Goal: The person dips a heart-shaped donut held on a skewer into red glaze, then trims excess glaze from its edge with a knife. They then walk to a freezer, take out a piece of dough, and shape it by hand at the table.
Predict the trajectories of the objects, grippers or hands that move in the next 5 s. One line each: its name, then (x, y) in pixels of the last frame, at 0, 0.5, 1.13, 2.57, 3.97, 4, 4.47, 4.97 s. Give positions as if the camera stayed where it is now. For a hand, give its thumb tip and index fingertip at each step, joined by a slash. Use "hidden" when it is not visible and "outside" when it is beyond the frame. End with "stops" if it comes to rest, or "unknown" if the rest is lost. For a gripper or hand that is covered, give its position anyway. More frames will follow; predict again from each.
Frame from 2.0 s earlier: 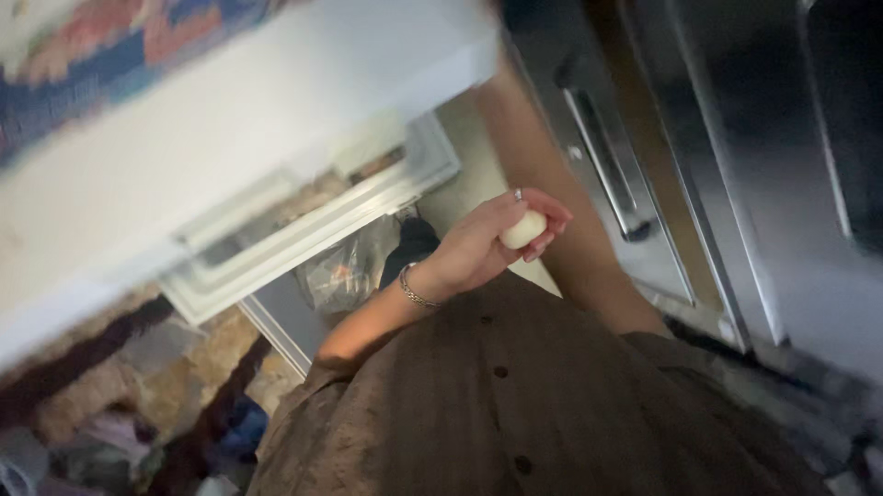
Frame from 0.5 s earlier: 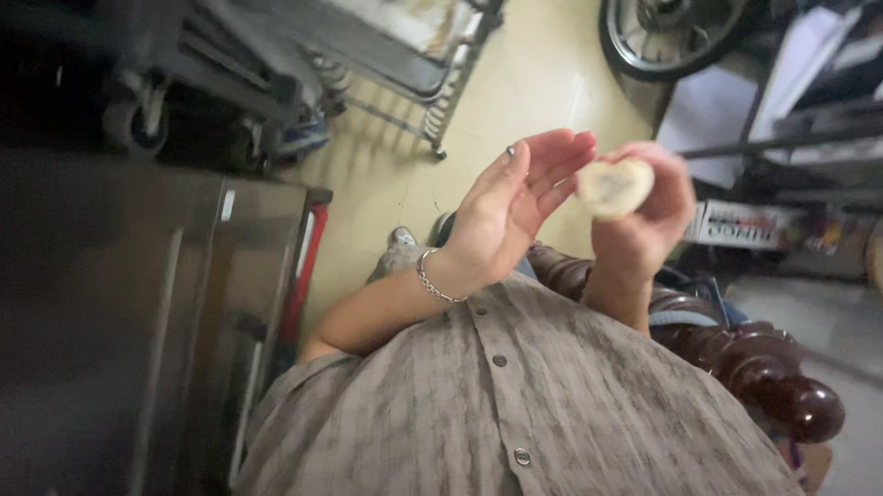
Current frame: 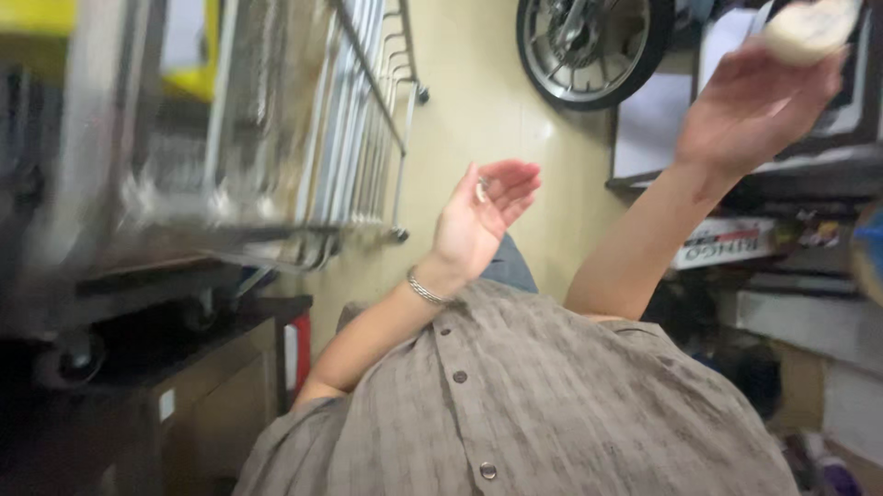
heart-shaped pastry: (810, 30) outside outside outside outside outside outside outside
left hand: (473, 161)/(518, 157) outside outside outside outside outside outside outside
right hand: (831, 81)/(819, 40) outside outside outside outside outside outside outside

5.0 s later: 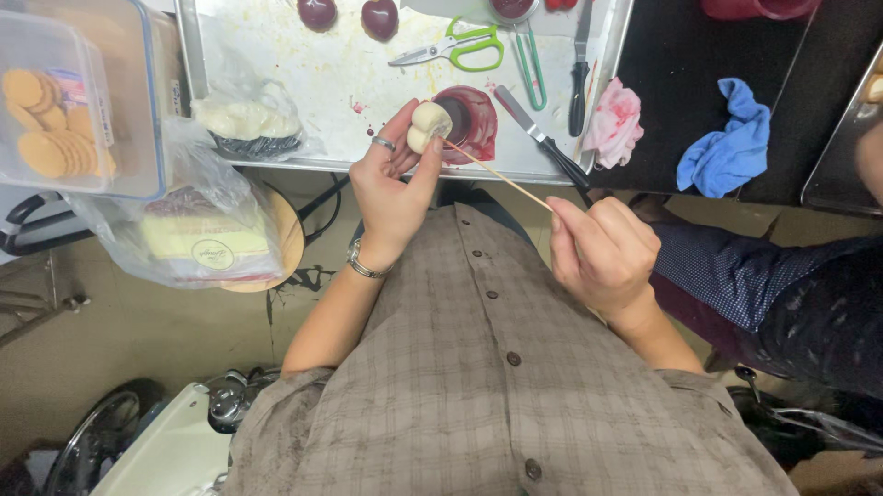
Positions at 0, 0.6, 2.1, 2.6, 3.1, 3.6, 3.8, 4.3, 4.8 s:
heart-shaped pastry: (429, 127) (429, 135) (481, 152) (453, 148) (453, 168) (448, 138) (476, 119) (505, 132) (457, 153)
wooden skewer: (499, 176) (483, 179) (589, 200) (484, 180) (474, 182) (559, 169) (576, 129) (566, 117) (538, 135)
plastic cup of red glaze: (465, 121) (465, 121) (427, 131) (472, 166) (464, 178) (434, 136) (436, 130) (448, 131) (428, 180)
left hand: (437, 142)/(414, 99) (435, 149)/(416, 108) (458, 147)/(417, 78) (483, 174)/(448, 103) (481, 183)/(443, 113) (474, 172)/(423, 91) (472, 162)/(429, 89) (463, 169)/(425, 83) (360, 159)/(364, 90)
right hand: (559, 208)/(556, 199) (532, 215)/(526, 203) (699, 248)/(688, 215) (489, 172)/(496, 167) (479, 169)/(483, 166) (653, 188)/(637, 170) (674, 135)/(652, 129) (605, 113)/(593, 108) (624, 114)/(604, 116)

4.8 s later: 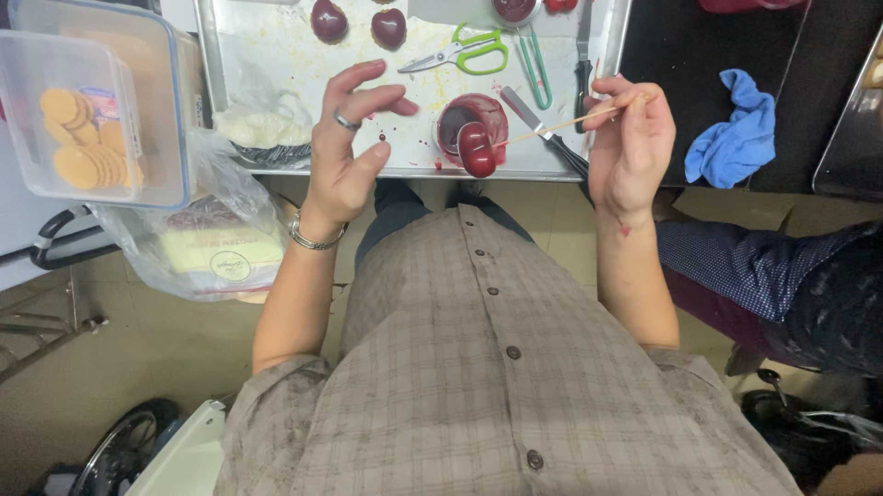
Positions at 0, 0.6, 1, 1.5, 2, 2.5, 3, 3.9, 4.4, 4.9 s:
heart-shaped pastry: (476, 149) (457, 171) (448, 168) (458, 173) (463, 176) (487, 156) (483, 146) (458, 174) stops
wooden skewer: (555, 127) (533, 147) (525, 145) (530, 144) (530, 143) (542, 137) (536, 132) (533, 163) (531, 163) (527, 153)
left hand: (388, 153)/(391, 88) (461, 185)/(501, 110) (446, 141)/(481, 62) (436, 115)/(491, 79) (448, 110)/(506, 121) (422, 170)/(430, 104) (424, 208)/(427, 163) (450, 183)/(489, 125) (450, 173)/(487, 105) (426, 135)/(472, 87)
right hand: (637, 101)/(618, 104) (602, 125)/(583, 125) (599, 120)/(584, 122) (597, 117)/(584, 118) (589, 113)/(576, 116) (597, 118)/(583, 122) (586, 118)/(573, 123) (585, 152)/(564, 154) (596, 151)/(580, 150) (602, 129)/(586, 131)

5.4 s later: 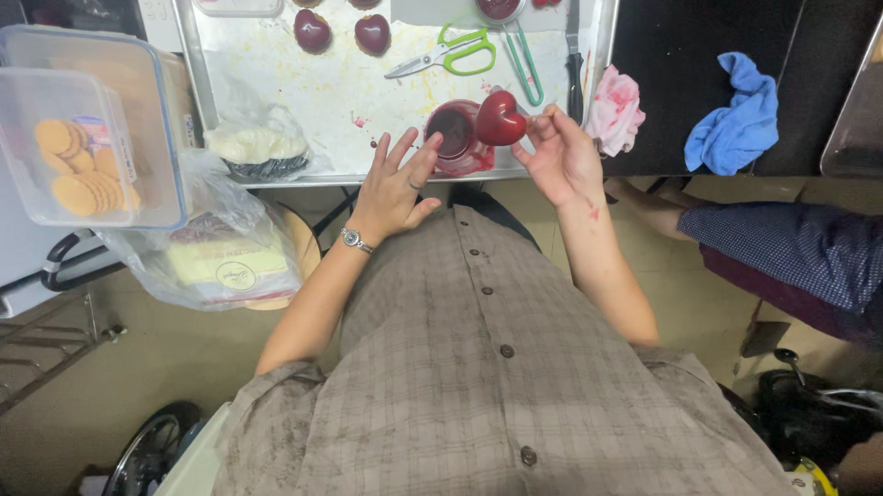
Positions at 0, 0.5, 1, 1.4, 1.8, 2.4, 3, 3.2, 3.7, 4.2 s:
heart-shaped pastry: (499, 120) (514, 116) (546, 139) (548, 141) (547, 142) (552, 141) (570, 117) (569, 115) (561, 103) (519, 121)
left hand: (444, 201)/(437, 147) (430, 204)/(415, 157) (410, 197)/(368, 130) (378, 177)/(377, 79) (410, 147)/(449, 54) (428, 125)/(509, 121) (453, 199)/(464, 77) (465, 213)/(463, 87) (472, 215)/(444, 100) (440, 191)/(443, 152)
right hand: (558, 111)/(553, 114) (549, 110)/(534, 105) (558, 120)/(551, 121) (560, 125)/(552, 127) (559, 125)/(546, 125) (562, 119)/(541, 117) (577, 108)/(558, 97) (572, 107)/(553, 98) (554, 116)/(540, 100) (556, 121)/(543, 109)

